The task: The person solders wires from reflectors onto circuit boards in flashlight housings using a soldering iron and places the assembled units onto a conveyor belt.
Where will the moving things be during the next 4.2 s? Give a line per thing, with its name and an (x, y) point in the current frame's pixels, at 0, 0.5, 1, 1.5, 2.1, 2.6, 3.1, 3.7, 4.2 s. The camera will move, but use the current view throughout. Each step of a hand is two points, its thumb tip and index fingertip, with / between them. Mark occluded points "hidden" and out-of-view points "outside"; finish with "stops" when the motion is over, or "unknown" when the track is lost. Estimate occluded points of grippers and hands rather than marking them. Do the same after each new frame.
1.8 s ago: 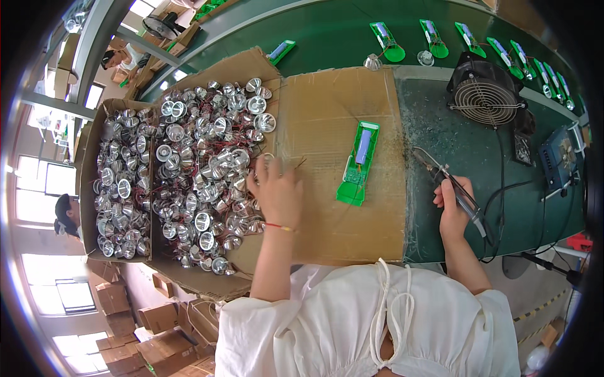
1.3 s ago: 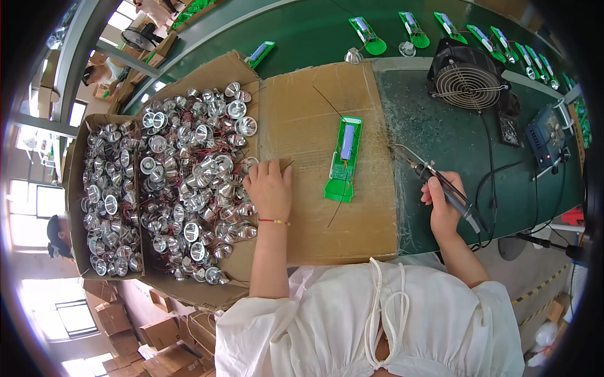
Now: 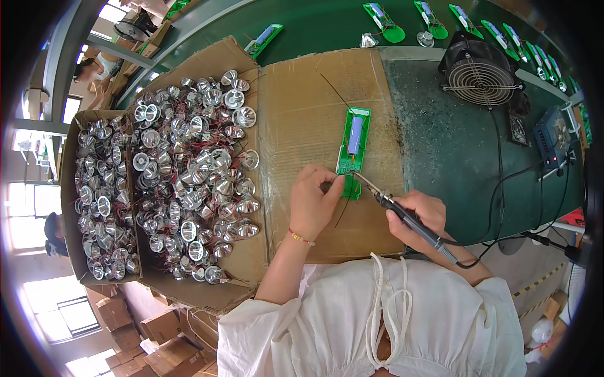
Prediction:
soldering iron: (411, 221) (426, 205) (428, 203) (420, 200) (432, 200) (458, 177) (452, 184) (456, 174) (455, 177)
green flashlight housing: (353, 153) (353, 153) (353, 153) (353, 153) (357, 150) (369, 62) (375, 16) stops
green flashlight housing: (264, 40) (264, 40) (264, 40) (264, 40) (264, 40) (264, 40) (291, 25) (356, 124) (357, 152)
silver reflector with wires: hidden hidden hidden (332, 208) (332, 210) (361, 109) (364, 34) stops
left hand: (341, 178)/(335, 180) (340, 177)/(335, 179) (338, 189)/(334, 184) (339, 178)/(334, 180) (338, 178)/(331, 179) (344, 94)/(341, 96) (277, 40)/(266, 20) (356, 153)/(337, 120) (287, 196)/(279, 180)
right hand: (391, 208)/(400, 202) (407, 200)/(414, 194) (409, 196)/(414, 191) (397, 193)/(404, 190) (412, 190)/(416, 188) (448, 172)/(452, 171) (439, 177)/(446, 176) (442, 163)/(445, 164) (439, 165)/(442, 164)

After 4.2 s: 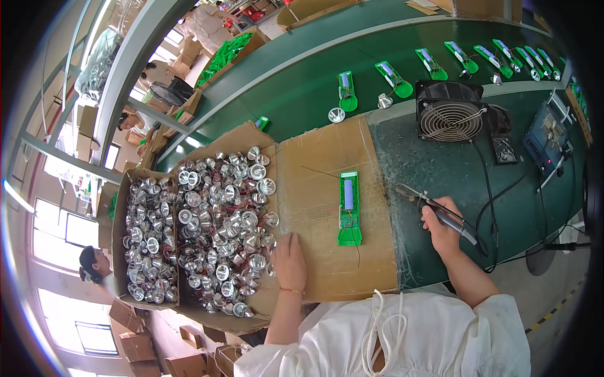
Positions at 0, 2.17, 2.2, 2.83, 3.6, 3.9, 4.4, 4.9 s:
soldering iron: (442, 214) (411, 246) (411, 246) (413, 244) (416, 243) (418, 243) (414, 241) (411, 242)
left hand: (303, 246)/(296, 234) (342, 230)/(340, 232) (343, 229)/(341, 232) (344, 229)/(340, 234) stops
right hand: (424, 207)/(429, 206) (392, 243)/(399, 236) (392, 243)/(399, 236) (392, 241)/(400, 235) (398, 239)/(405, 235) (399, 239)/(406, 235) (392, 237)/(398, 234) (390, 238)/(397, 235)

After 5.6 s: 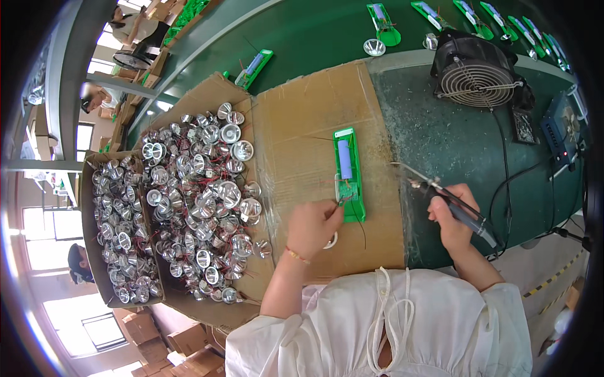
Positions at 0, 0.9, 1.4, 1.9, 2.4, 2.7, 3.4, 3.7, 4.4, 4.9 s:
soldering iron: (455, 208) (453, 207) (453, 195) (456, 195) (455, 190) (454, 192) (449, 192) (446, 186) (447, 190) (448, 197)
green flashlight housing: (348, 175) (362, 27) stops
green flashlight housing: (253, 70) (264, 42) (353, 170) stops
green flashlight housing: hidden hidden hidden hidden hidden hidden hidden hidden (293, 17) (302, 39)
silver reflector with wires: (329, 239) (329, 49) stops
silver reflector with wires: hidden hidden hidden (277, 178) (309, 178) stops
silver reflector with wires: hidden hidden hidden hidden hidden hidden hidden hidden (270, 99) (316, 61)
left hand: (343, 201)/(337, 208) (271, 59)/(258, 41) (337, 188)/(303, 159) (306, 199)/(296, 179) (313, 187)/(300, 173) (320, 181)/(297, 170) unknown
right hand: (435, 198)/(441, 195) (432, 197)/(441, 192) (435, 184)/(440, 184) (436, 178)/(440, 178) (436, 178)/(441, 179) (433, 177)/(438, 178) (428, 176)/(432, 176) (426, 172)/(430, 172) (427, 178)/(432, 178) (430, 188)/(437, 186)

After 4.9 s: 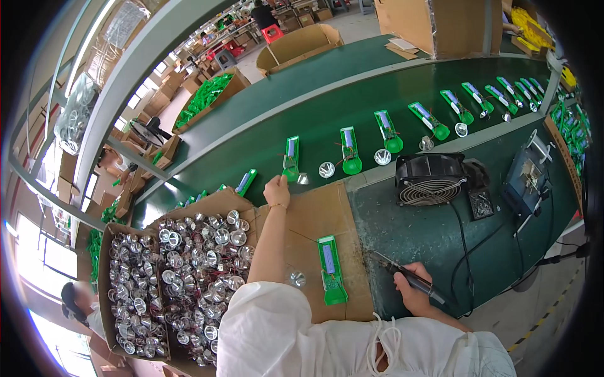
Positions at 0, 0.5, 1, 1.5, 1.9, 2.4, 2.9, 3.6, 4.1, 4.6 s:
soldering iron: (412, 279) (416, 275) (420, 279) (395, 297) (393, 294) (401, 298) (406, 297) (400, 298) (397, 299) (394, 300)
green flashlight housing: (292, 158) (290, 184) stops
silver reflector with wires: (297, 279) (297, 279) (313, 305) hidden hidden hidden (325, 305) hidden hidden hidden
silver reflector with wires: (303, 178) (299, 205) stops
left hand: (280, 176)/(278, 178) (282, 276)/(276, 278) (307, 284)/(311, 282) (329, 288)/(327, 289) (329, 286)/(327, 290) (329, 287)/(327, 290) (344, 310)/(343, 302) (331, 292)/(328, 291) (330, 289)/(326, 290) unknown
right hand: (395, 274)/(401, 272) (400, 271)/(404, 268) (403, 273)/(407, 269) (373, 295)/(380, 291) (372, 292)/(379, 289) (382, 294)/(388, 290) (387, 293)/(392, 290) (380, 296)/(386, 291) unknown

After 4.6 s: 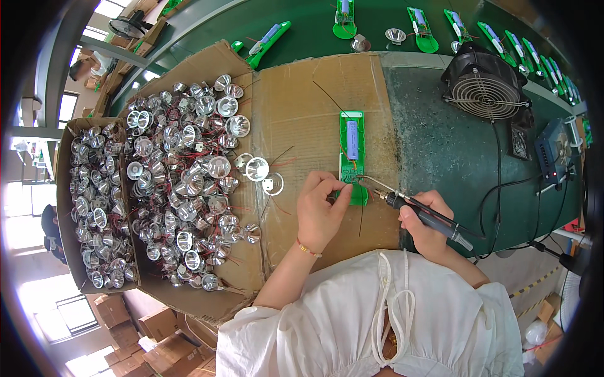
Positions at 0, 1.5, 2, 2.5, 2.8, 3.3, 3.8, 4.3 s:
soldering iron: (428, 216) (442, 199) (442, 199) (450, 198) (449, 208) (418, 206) (431, 205) (429, 211)
green flashlight housing: (353, 158) (339, 25) (350, 13) stops
green flashlight housing: (268, 43) (268, 43) (310, 68) (346, 160) stops
silver reflector with wires: hidden (340, 53) (343, 39) stops
silver reflector with wires: (257, 169) (257, 169) (257, 169) (283, 191) (298, 203) (329, 224) (329, 223) hidden
right hand: (403, 206)/(412, 205) (424, 190)/(429, 189) (424, 187)/(429, 187) (433, 184)/(436, 184) (427, 194)/(432, 193) (392, 198)/(399, 196) (410, 193)/(414, 193) (407, 199)/(413, 198)

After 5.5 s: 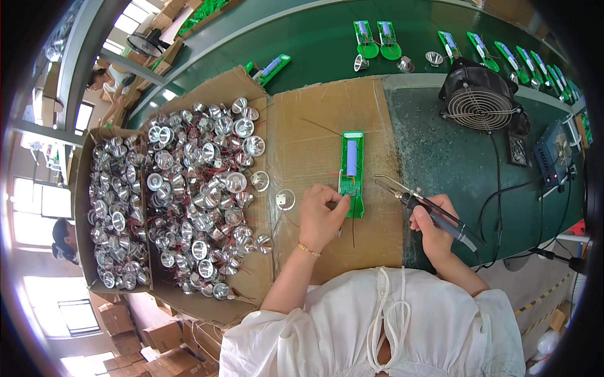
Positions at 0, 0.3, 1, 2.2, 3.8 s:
soldering iron: (435, 217) (448, 208) (443, 208) (434, 232) hidden
green flashlight housing: (352, 174) (360, 157) (345, 43) stops
green flashlight housing: (271, 70) (271, 70) (286, 50) (353, 181) (355, 181)
silver reflector with wires: hidden (356, 215) (348, 66) stops
silver reflector with wires: (285, 200) (285, 200) (285, 200) (320, 220) hidden
left hand: (343, 197)/(340, 201) (343, 188)/(336, 191) (282, 72)/(274, 52) (337, 211)/(331, 210) (347, 236)/(349, 209)
right hand: (418, 206)/(423, 205) (430, 195)/(435, 194) (423, 197)/(428, 195) (414, 221)/(419, 217) unknown

